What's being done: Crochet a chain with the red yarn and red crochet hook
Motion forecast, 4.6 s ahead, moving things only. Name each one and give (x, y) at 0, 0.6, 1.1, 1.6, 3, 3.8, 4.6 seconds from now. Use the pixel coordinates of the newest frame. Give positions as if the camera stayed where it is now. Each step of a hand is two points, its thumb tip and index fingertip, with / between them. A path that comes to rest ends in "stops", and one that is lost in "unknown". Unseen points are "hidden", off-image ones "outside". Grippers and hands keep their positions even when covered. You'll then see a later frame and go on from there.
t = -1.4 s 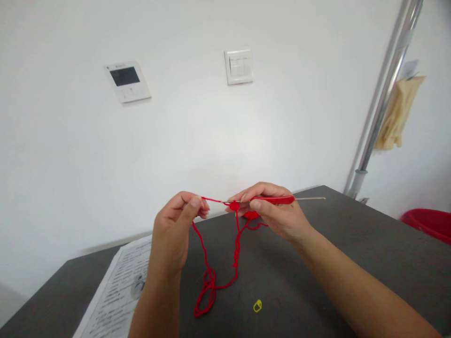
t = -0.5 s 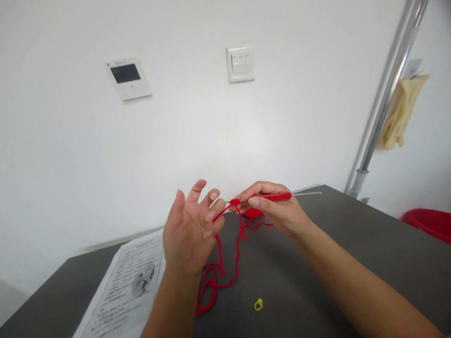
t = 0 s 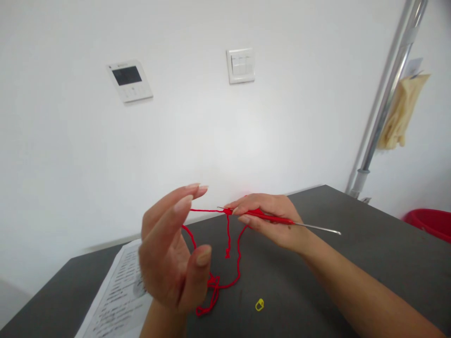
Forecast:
red crochet hook: (271, 219) (276, 239) (274, 239) (281, 228) (270, 240) (260, 240) (273, 216)
left hand: (210, 244)/(191, 201) (220, 199)/(226, 188) (232, 208)/(223, 186) (225, 210)/(216, 185) (223, 207)/(215, 190) (219, 204)/(212, 193) (214, 210)/(212, 201)
right hand: (238, 219)/(231, 218) (243, 224)/(234, 224) (242, 227)/(232, 225) (248, 227)/(237, 227) (240, 230)/(232, 227) (234, 226)/(227, 223) (240, 219)/(233, 222)

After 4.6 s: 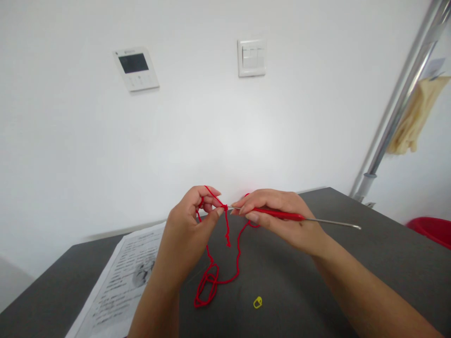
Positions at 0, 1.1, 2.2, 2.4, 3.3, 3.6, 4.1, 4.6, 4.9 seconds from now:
red crochet hook: (280, 215) (280, 210) (275, 211) (279, 210) (285, 224) (288, 218) (283, 229) (260, 200) (260, 198)
red yarn with crocheted piece: (225, 209) (224, 212) (224, 207) (221, 212) (219, 218) (221, 221) (218, 220) (221, 224) (222, 210)
left hand: (218, 205)/(216, 196) (220, 209)/(218, 204) (226, 205)/(223, 191) (222, 212)/(222, 195) (215, 217)/(222, 203) (220, 224)/(224, 209) (217, 222)/(222, 209) (219, 224)/(222, 210) (225, 209)/(222, 200)
right hand: (245, 216)/(238, 219) (245, 210)/(241, 212) (249, 206)/(244, 205) (252, 207)/(246, 206) (249, 230)/(242, 232) (250, 227)/(244, 229) (251, 235)/(239, 239) (244, 200)/(242, 206) (248, 194)/(243, 199)

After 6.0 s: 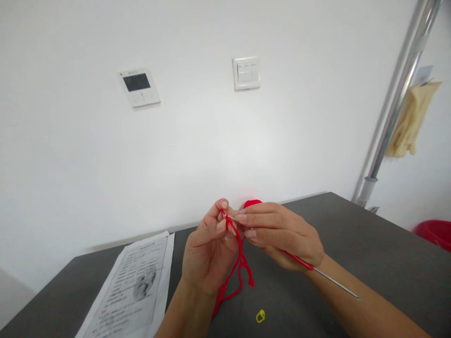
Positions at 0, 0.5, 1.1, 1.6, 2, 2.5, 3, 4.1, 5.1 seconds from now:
red crochet hook: (292, 257) (282, 238) (272, 209) (275, 223) (272, 222) (270, 225) (260, 244) (279, 224) (287, 242)
red yarn with crocheted piece: (230, 223) (230, 221) (229, 219) (228, 218) (229, 219) (226, 220) (229, 218) (218, 226) (216, 227)
left hand: (234, 223)/(225, 207) (234, 223)/(230, 207) (230, 218)/(225, 206) (233, 218)/(230, 194) (237, 223)/(232, 194) (228, 218)/(229, 198) (230, 215)/(223, 195) (217, 226)/(226, 206) (214, 227)/(220, 215)
right hand: (253, 241)/(242, 241) (247, 234)/(239, 236) (249, 210)/(245, 213) (242, 222)/(239, 221) (243, 219)/(239, 220) (239, 224)/(235, 226) (233, 228)/(224, 229) (245, 221)/(239, 221) (249, 244)/(240, 246)

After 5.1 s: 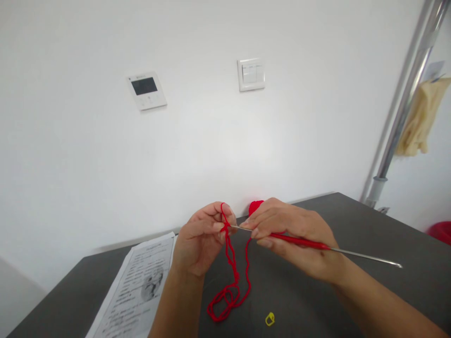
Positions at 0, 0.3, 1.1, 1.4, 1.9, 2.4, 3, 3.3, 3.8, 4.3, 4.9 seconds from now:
red crochet hook: (300, 242) (289, 215) (288, 254) (293, 250) (292, 238) (292, 226) (294, 223) (297, 216) (297, 213) (291, 213) (301, 227)
red yarn with crocheted piece: (226, 227) (233, 228) (243, 215) (241, 218) (236, 218) (235, 220) (235, 221) (239, 225) (243, 227) (241, 230) (241, 225)
left hand: (224, 227)/(229, 216) (235, 225)/(232, 214) (248, 214)/(239, 195) (245, 217)/(239, 200) (240, 217)/(233, 205) (239, 219)/(232, 205) (237, 218)/(232, 206) (241, 223)/(238, 212) (244, 226)/(243, 212) (243, 229)/(241, 217) (237, 224)/(240, 214)
right hand: (260, 244)/(252, 246) (263, 216)/(259, 220) (254, 237)/(247, 233) (257, 236)/(250, 237) (257, 233)/(251, 232) (265, 225)/(260, 223) (266, 226)/(262, 224) (269, 226)/(267, 225) (270, 225)/(268, 224) (273, 222)/(270, 224) (263, 230)/(264, 238)

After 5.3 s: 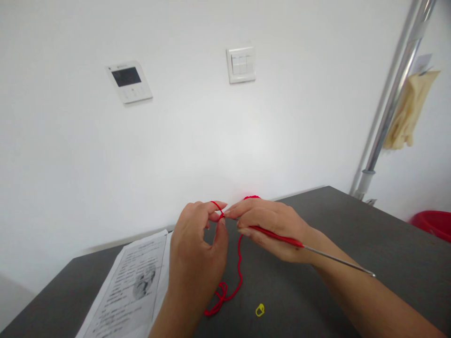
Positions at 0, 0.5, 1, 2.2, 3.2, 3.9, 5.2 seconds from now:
red crochet hook: (278, 238) (275, 243) (267, 236) (254, 241) (262, 205) (264, 216) hidden
red yarn with crocheted piece: (222, 218) (220, 216) (222, 213) (220, 205) (219, 216) (219, 212) (228, 209)
left hand: (217, 219)/(225, 214) (217, 220)/(225, 219) (222, 210)/(216, 192) (219, 205)/(217, 192) (221, 216)/(221, 207) (220, 212)/(222, 202) (229, 207)/(224, 192)
right hand: (243, 233)/(241, 241) (239, 239)/(233, 240) (241, 232)/(231, 228) (232, 224)/(222, 218) (238, 208)/(233, 209) (239, 217)/(229, 216) unknown

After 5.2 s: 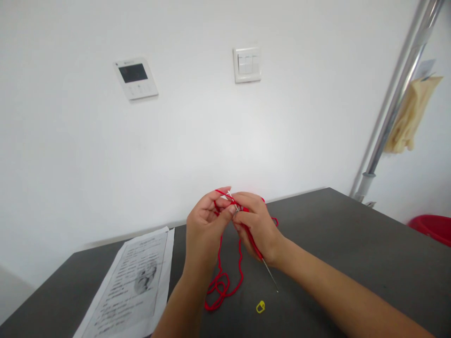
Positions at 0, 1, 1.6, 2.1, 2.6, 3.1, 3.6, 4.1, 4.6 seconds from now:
red crochet hook: hidden (273, 207) (280, 228) (279, 213) (270, 247) (279, 231) (279, 228) (282, 231) (278, 225)
red yarn with crocheted piece: (233, 206) (216, 215) (215, 220) (220, 214) (221, 216) (211, 218) (210, 218) (209, 218) (226, 212)
left hand: (234, 204)/(229, 189) (216, 214)/(219, 203) (216, 220)/(219, 209) (223, 211)/(220, 200) (230, 218)/(226, 197) (213, 216)/(216, 202) (213, 215)/(213, 204) (211, 215)/(212, 207) (234, 213)/(231, 202)

